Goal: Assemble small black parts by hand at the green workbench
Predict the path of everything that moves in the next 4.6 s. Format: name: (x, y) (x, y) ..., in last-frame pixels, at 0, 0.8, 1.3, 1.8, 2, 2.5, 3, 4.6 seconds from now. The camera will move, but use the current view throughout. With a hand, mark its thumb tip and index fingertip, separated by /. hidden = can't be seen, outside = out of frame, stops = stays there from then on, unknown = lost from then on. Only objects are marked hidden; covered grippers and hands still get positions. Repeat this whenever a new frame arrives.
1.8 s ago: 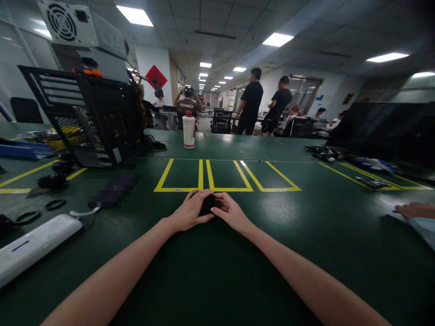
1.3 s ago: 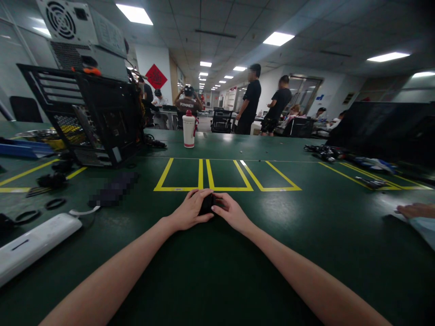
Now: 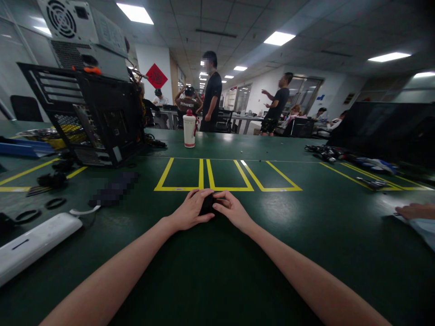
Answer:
right hand: (216, 207)/(215, 198) (216, 208)/(214, 197) (215, 208)/(214, 196) (216, 206)/(214, 195) (215, 209)/(215, 197) (216, 207)/(215, 196) (216, 210)/(215, 197) (221, 221)/(222, 201)

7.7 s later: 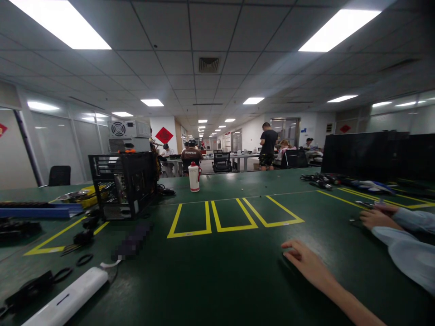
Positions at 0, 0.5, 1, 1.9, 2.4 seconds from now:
small black round part: (289, 254) (290, 256) (252, 256) (227, 237) (225, 237)
right hand: (289, 255)/(283, 250) (289, 256)/(284, 252) (250, 259)/(245, 254) (225, 242)/(223, 233) (225, 244)/(223, 234)

